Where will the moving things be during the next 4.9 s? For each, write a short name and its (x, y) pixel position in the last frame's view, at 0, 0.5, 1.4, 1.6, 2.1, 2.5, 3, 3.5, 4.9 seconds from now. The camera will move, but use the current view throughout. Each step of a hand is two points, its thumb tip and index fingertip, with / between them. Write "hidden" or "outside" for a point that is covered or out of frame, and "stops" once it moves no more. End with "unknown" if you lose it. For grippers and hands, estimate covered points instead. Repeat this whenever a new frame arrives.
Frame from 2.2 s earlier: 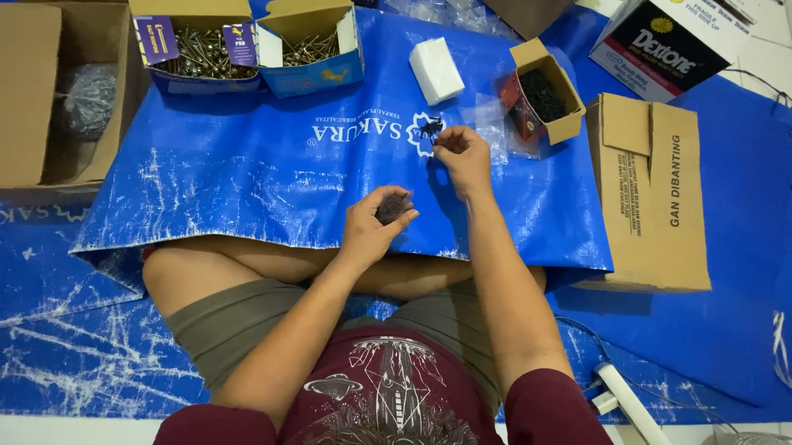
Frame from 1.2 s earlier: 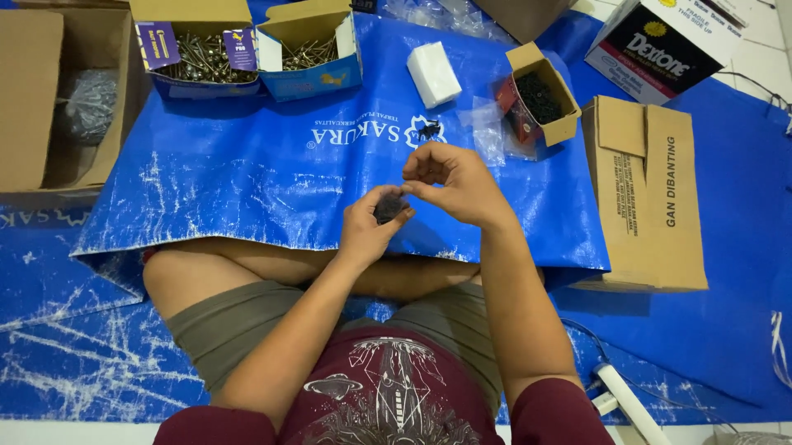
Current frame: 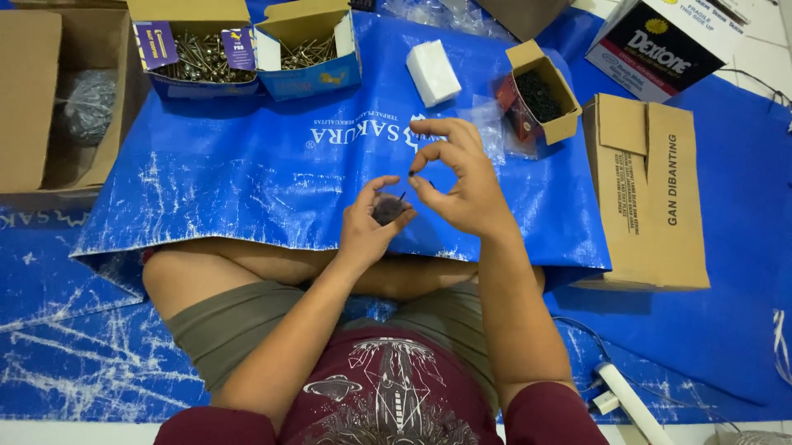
small clear plastic bag of black screws: (389, 210) (391, 208) (434, 244) (444, 237) (475, 226) (476, 227) (465, 233) (457, 239) (466, 219)
left hand: (414, 214)/(398, 183) (419, 210)/(404, 183) (433, 240)/(436, 223) (438, 245)/(433, 236) (437, 193)/(443, 183) (436, 186)/(437, 180) (479, 216)/(485, 204) (474, 227)/(462, 224) (424, 133)/(420, 132)
right hand: (409, 183)/(410, 175) (430, 211)/(436, 172) (416, 256)/(431, 202) (420, 245)/(432, 208) (446, 221)/(470, 210) (452, 222)/(470, 210) (445, 230)/(458, 213) (434, 232)/(446, 216) (445, 210)/(454, 210)

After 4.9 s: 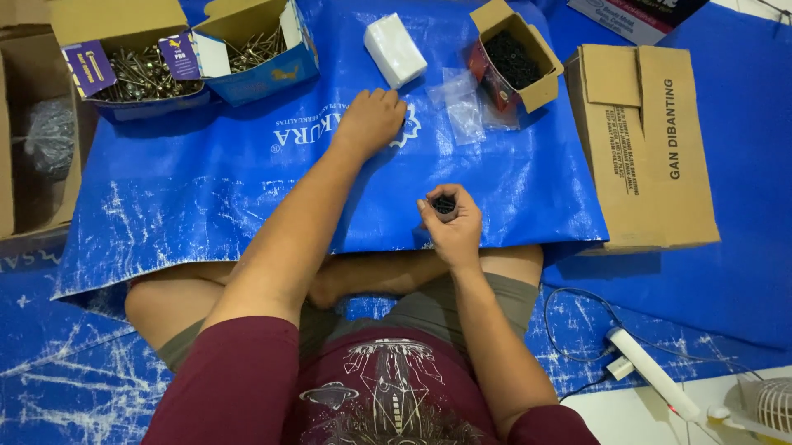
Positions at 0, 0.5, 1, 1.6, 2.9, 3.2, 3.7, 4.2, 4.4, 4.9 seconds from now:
small clear plastic bag of black screws: (444, 206) (447, 210) (444, 210) (426, 215) (427, 220) stops
small bunch of black screws: hidden hidden (375, 98) (434, 202) hidden hidden hidden hidden hidden hidden
left hand: (397, 112)/(393, 111) (387, 110)/(386, 106) (383, 98)/(387, 94) (433, 195)/(446, 187) (433, 207)/(433, 196) (431, 205)/(429, 198) (435, 213)/(435, 203) (434, 214)/(440, 207) (432, 212)/(438, 206) (441, 219)/(453, 199)
right hand: (421, 200)/(431, 198) (422, 203)/(431, 201) (423, 203)/(431, 202) (395, 212)/(409, 208) (396, 217)/(406, 210) (393, 216)/(404, 212) (395, 220)/(407, 210) (398, 219)/(411, 208) (397, 221)/(410, 210) (400, 225)/(409, 211)

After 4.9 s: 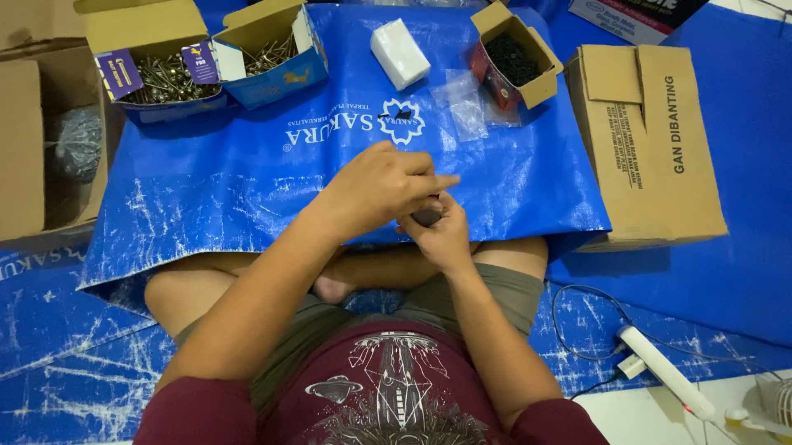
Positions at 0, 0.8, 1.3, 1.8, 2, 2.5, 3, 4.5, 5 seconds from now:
small clear plastic bag of black screws: (427, 215) (406, 205) (374, 213) (346, 206) (351, 207) (355, 212) (354, 215) (353, 186) (358, 185)
pinch of black screws: (402, 115) (402, 115) (402, 115) (402, 115) (399, 116) (391, 117) (384, 119) (335, 149) (336, 139)
left hand: (438, 203)/(448, 183) (414, 218)/(397, 182) (402, 223)/(395, 203) (370, 208)/(351, 191) (376, 211)/(358, 192) (378, 216)/(363, 191) (379, 217)/(369, 204) (378, 181)/(365, 166) (384, 180)/(371, 165)
right hand: (400, 215)/(409, 201) (392, 219)/(406, 189) (387, 235)/(416, 171) (399, 141)/(409, 108) (374, 122)/(386, 95) (384, 124)/(374, 121) (393, 125)/(385, 119) (352, 155)/(357, 141) (352, 147)/(359, 133)

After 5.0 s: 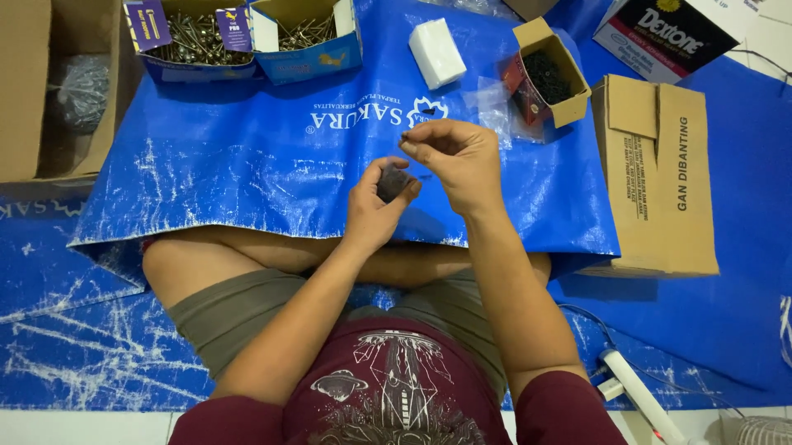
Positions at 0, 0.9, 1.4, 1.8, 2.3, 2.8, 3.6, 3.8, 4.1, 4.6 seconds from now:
small clear plastic bag of black screws: (392, 184) (402, 183) (416, 188) (427, 202) (423, 205) (372, 189) (376, 204) (374, 199) stops
left hand: (420, 184)/(408, 167) (410, 200)/(405, 155) (417, 206)/(427, 181) (427, 226)/(435, 195) (425, 227)/(427, 201) (399, 201)/(391, 174) (407, 207)/(396, 197) (404, 203)/(394, 188) (403, 203)/(392, 181) (401, 199)/(388, 173)
right hand: (402, 147)/(411, 134) (414, 173)/(412, 171) (486, 137)/(416, 137) (463, 155)/(378, 155) (464, 156)/(387, 153) (444, 192)/(444, 176) (433, 123)/(432, 119) (434, 121)/(431, 113) (436, 129)/(433, 121) (431, 127)/(429, 114)

